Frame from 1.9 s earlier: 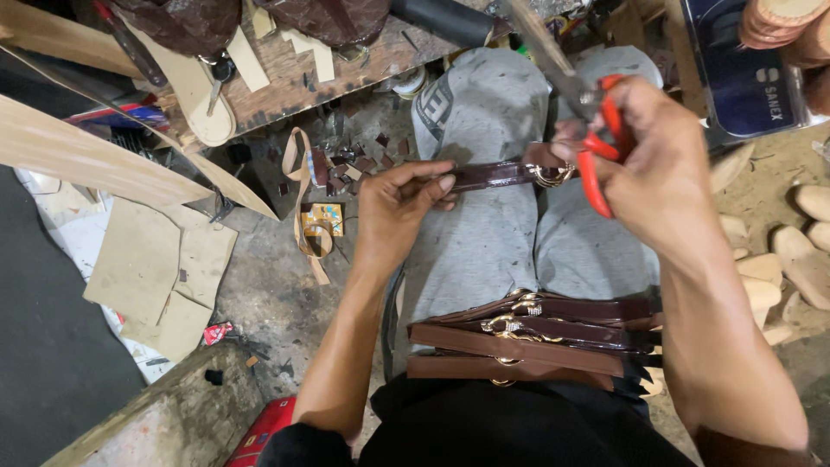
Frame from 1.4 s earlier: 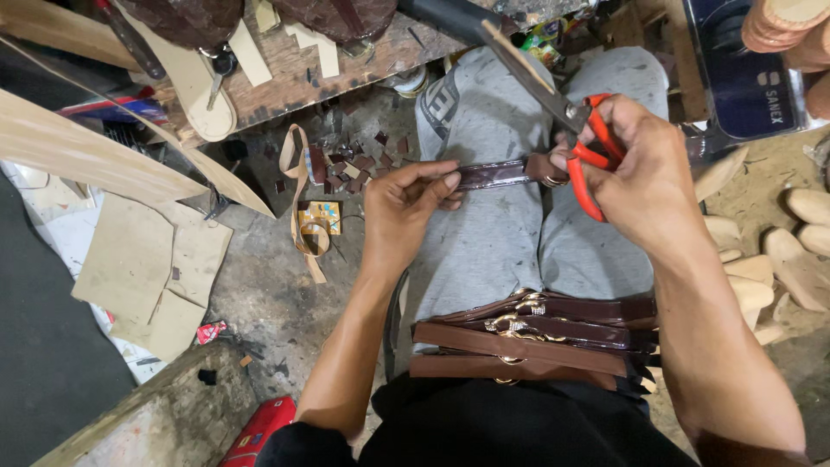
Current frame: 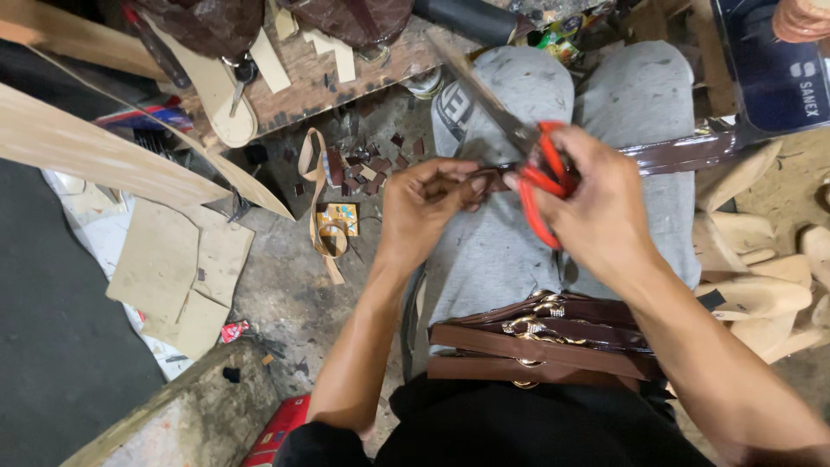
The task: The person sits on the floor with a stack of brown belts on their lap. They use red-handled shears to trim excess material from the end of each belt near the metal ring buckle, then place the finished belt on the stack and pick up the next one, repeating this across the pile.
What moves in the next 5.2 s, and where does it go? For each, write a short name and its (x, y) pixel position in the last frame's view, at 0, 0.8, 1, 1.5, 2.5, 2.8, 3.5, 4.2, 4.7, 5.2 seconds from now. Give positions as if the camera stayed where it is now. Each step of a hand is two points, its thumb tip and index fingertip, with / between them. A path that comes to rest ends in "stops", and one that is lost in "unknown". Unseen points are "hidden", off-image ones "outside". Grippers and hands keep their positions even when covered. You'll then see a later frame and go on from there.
red-handled shears: (525, 140) (530, 254) (528, 250) (526, 251) (577, 187) outside (671, 106) (602, 223) (739, 225) outside
pair of brown belts with gold ring buckles: (635, 158) (580, 179) (578, 179) (573, 183) (577, 183) outside hidden hidden hidden hidden
pair of brown belts with gold ring buckles: hidden hidden hidden hidden hidden hidden hidden (551, 311) (545, 311) (590, 223)
small brown leather piece: (493, 182) (488, 199) (486, 199) (487, 206) (373, 206) hidden hidden (536, 264) (622, 240) (747, 209)
left hand: (479, 183)/(479, 167) (473, 204)/(470, 187) (472, 203)/(468, 186) (468, 206)/(460, 193) (366, 203)/(362, 190) (355, 202)/(355, 192) (387, 206)/(385, 194) (516, 277)/(516, 255) (511, 332)/(516, 316) (551, 232)/(561, 211)
right hand: (520, 192)/(538, 166) (525, 288)/(515, 286) (519, 277)/(515, 274) (515, 280)/(526, 291) (622, 203)/(614, 164) (687, 35)/outside unknown

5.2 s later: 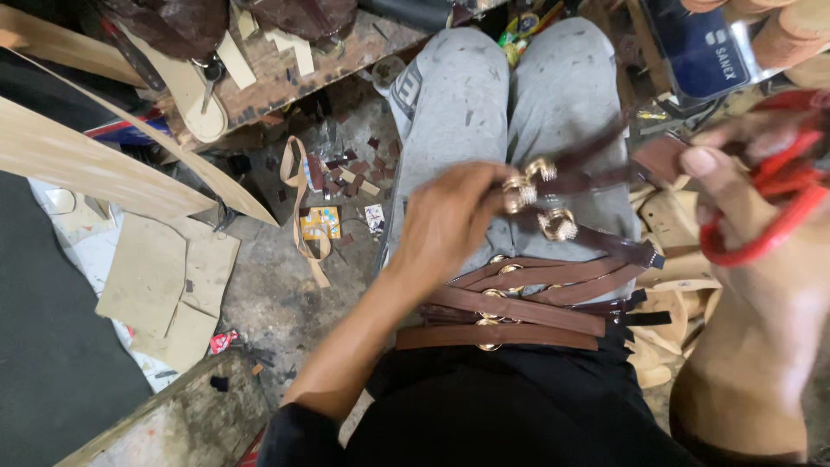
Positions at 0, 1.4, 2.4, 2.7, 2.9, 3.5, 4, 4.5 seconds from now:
red-handled shears: (791, 169) (589, 249) (646, 106) (667, 112) (687, 108) (715, 47) (546, 86) (506, 95)
pair of brown belts with gold ring buckles: (529, 184) (521, 147) (507, 136) (508, 135) (510, 137) (509, 133) (513, 134) (512, 140)
pair of brown belts with gold ring buckles: (558, 226) (517, 267) stops
small brown leather piece: (661, 156) hidden (577, 130) (600, 132) (618, 149) (639, 92) (520, 133) (470, 157)
left hand: (498, 199)/(503, 177) (453, 172)/(438, 135) (428, 151)/(432, 138) (427, 147)/(431, 134) (428, 148)/(433, 135) (428, 152)/(431, 137) (421, 166)/(426, 142) (423, 163)/(432, 144)
right hand: (691, 163)/(749, 152) (574, 259)/(578, 249) (596, 126)/(632, 117) (620, 134)/(655, 120) (636, 139)/(673, 131) (652, 86)/(687, 70) (540, 123)/(554, 106) (486, 143)/(507, 126)

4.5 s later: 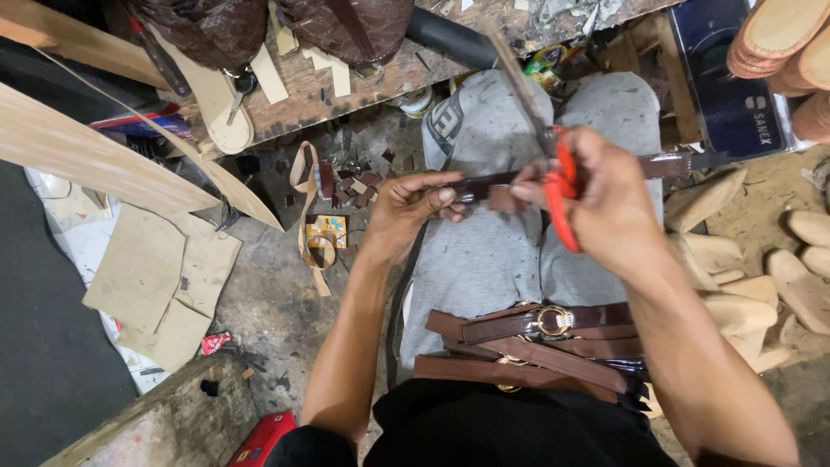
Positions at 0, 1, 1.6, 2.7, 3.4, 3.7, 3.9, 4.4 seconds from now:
red-handled shears: (550, 143) (497, 169) (475, 193) (485, 188) (514, 183) (576, 298) (544, 286) (514, 264)
pair of brown belts with gold ring buckles: (545, 182) (608, 169) (590, 172) (598, 170) (589, 170) (550, 178) (553, 182) (546, 187)
small brown leather piece: (506, 198) (473, 193) hidden hidden (464, 187) (464, 180) (463, 182) (457, 188)
left hand: (450, 193)/(460, 175) (455, 197)/(466, 180) (446, 197)/(451, 181) (467, 206)/(454, 193) (460, 199)/(444, 178) (457, 190)/(444, 167) (456, 194)/(446, 171) (450, 198)/(441, 175)
right hand: (523, 187)/(547, 173) (500, 200)/(510, 178) (507, 208)/(492, 178) (506, 202)/(498, 178) (506, 214)/(510, 186) (562, 325)/(558, 313) (544, 323)/(543, 323) (502, 289)/(505, 292)

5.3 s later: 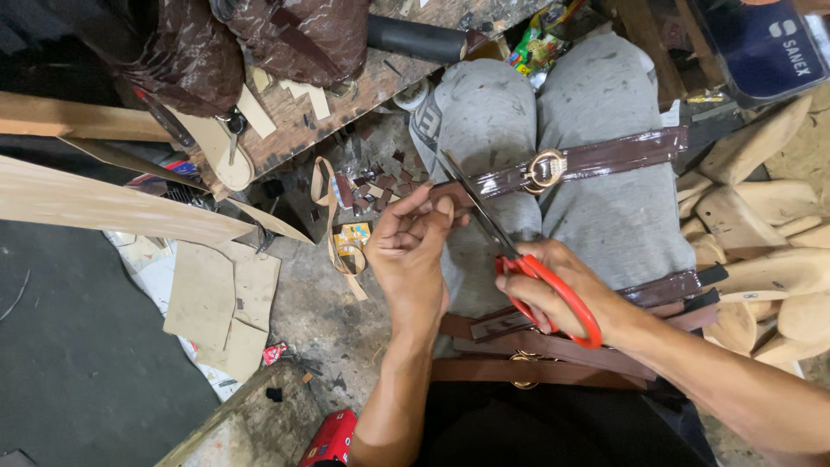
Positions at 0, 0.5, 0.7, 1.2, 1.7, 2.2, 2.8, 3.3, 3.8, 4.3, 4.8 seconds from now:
red-handled shears: (514, 256) (539, 226) (589, 149) (606, 69) outside (689, 168) (640, 246) outside outside outside (737, 169)
pair of brown belts with gold ring buckles: (545, 170) (539, 168) (540, 168) (512, 121) hidden hidden hidden hidden hidden hidden hidden
pair of brown belts with gold ring buckles: (551, 318) (551, 318) (551, 318) (551, 318) (551, 318) (551, 318) (551, 318) (578, 266) (560, 160) (558, 157) (553, 150)
small brown leather piece: (450, 196) (433, 206) (407, 198) hidden hidden hidden (579, 250) (715, 217) (748, 204) (740, 185) (652, 176)
left hand: (444, 207)/(431, 189) (427, 216)/(411, 201) (403, 219)/(391, 203) (404, 229)/(400, 224) (406, 224)/(403, 217) (372, 224)/(367, 219) (529, 302)/(528, 273) (521, 267)/(546, 245) (515, 203)/(513, 180) (506, 168)/(522, 147) (472, 176)/(461, 145)
right hand: (502, 281)/(528, 303) (544, 254)/(551, 250) (615, 175)/(600, 128) (553, 141)/(590, 90) outside (643, 192)/(671, 176) (583, 258)/(614, 241) (718, 225)/(767, 224) (742, 217)/(800, 225) (731, 204)/(792, 214) (664, 176)/(698, 172)

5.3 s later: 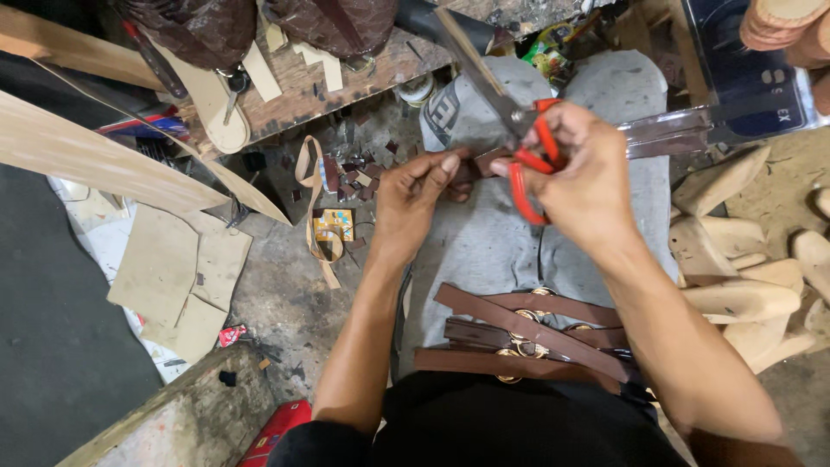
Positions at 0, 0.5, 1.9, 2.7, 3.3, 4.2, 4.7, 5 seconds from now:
red-handled shears: (519, 119) (510, 146) (496, 177) (499, 174) (489, 178) (561, 264) (498, 161) (507, 245)
pair of brown belts with gold ring buckles: (629, 137) (632, 135) (617, 162) (621, 162) (611, 163) (544, 166) (587, 160) (539, 167)
small brown leather piece: (492, 162) (493, 166) hidden hidden hidden (454, 177) stops
left hand: (456, 166)/(465, 152) (476, 168)/(479, 152) (463, 174)/(473, 157) (466, 173)/(474, 152) (464, 177)/(471, 158) (439, 177)/(437, 164) stops
right hand: (500, 170)/(527, 145) (519, 183)/(550, 158) (511, 185)/(519, 173) (509, 184)/(519, 170) (503, 182)/(512, 170) (539, 293)/(541, 283) (502, 196)/(515, 168) (501, 295)/(508, 268)

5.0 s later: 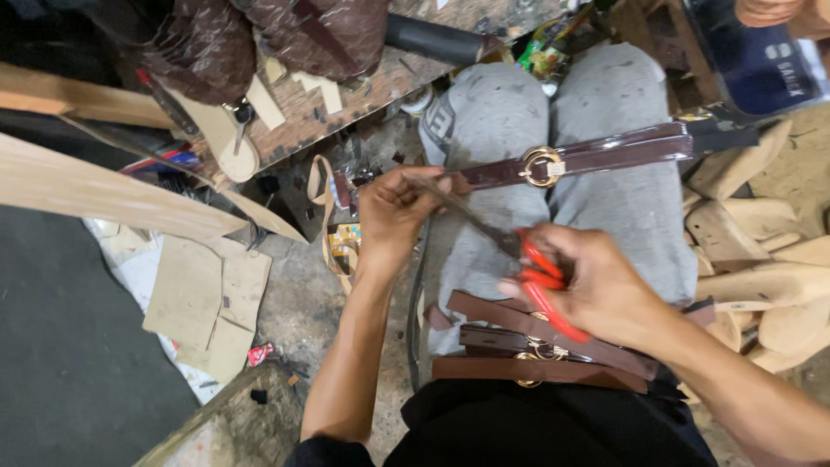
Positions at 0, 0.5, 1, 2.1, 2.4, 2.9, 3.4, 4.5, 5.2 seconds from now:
red-handled shears: (515, 246) (527, 250) (512, 243) (600, 158) (593, 149) (607, 130) (600, 129) outside (637, 221)
small brown leather piece: (456, 184) (465, 190) (463, 197) (414, 210) (404, 214) (396, 241) (388, 269) (431, 219) (570, 237)
left hand: (444, 185)/(441, 172) (445, 193)/(440, 180) (449, 199)/(444, 188) (402, 209)/(405, 199) (398, 222)/(394, 213) (376, 261)/(365, 245) (387, 279)/(395, 266) (425, 231)/(428, 210) (500, 264)/(499, 231)
right hand: (513, 297)/(519, 269) (529, 254)/(548, 304) (507, 247)/(540, 291) (603, 188)/(622, 158) (610, 171)/(618, 143) (593, 165)/(631, 142) (594, 165)/(626, 136) outside (582, 242)/(618, 225)

